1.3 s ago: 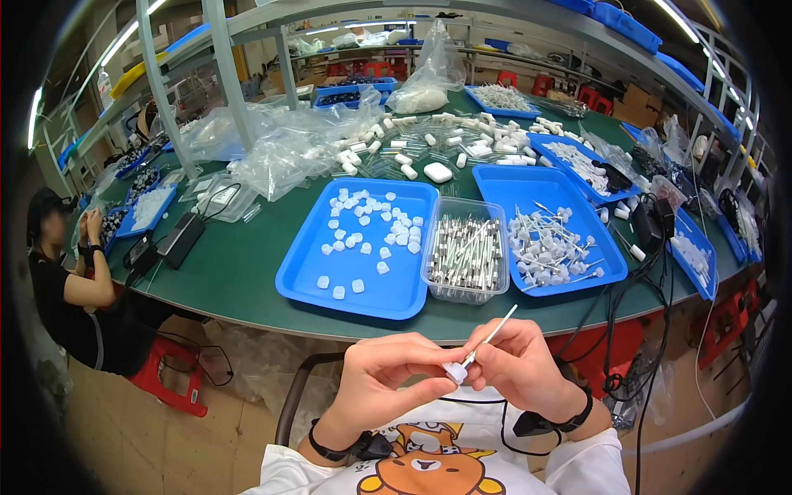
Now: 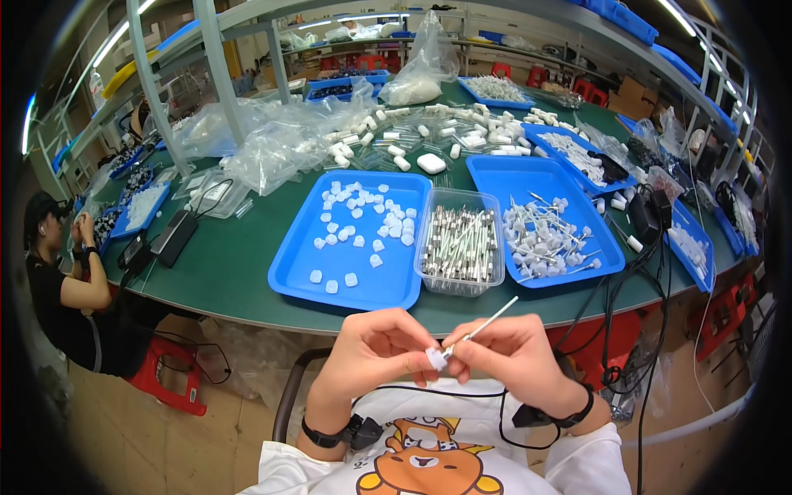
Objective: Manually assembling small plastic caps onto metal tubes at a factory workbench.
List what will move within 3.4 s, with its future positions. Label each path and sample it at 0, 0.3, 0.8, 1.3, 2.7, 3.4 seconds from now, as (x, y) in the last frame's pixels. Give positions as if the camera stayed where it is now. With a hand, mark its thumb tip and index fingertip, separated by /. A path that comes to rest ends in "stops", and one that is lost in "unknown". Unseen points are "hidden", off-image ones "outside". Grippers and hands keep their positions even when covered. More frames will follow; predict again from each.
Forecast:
small translucent plastic cap: (375, 260) (375, 260) (377, 265) (372, 256) (413, 354) (400, 355)
thin white tube with metal end: hidden hidden hidden hidden (518, 357) (507, 375)
left hand: (430, 357)/(430, 347) (356, 281)/(351, 269) (373, 275)/(373, 255) (372, 269)/(375, 244) (455, 378)/(461, 360) (449, 375)/(448, 363)
right hand: (461, 351)/(443, 348) (551, 245)/(546, 227) (480, 234)/(468, 232) (483, 229)/(475, 228) (490, 377)/(494, 352) (472, 388)/(478, 362)

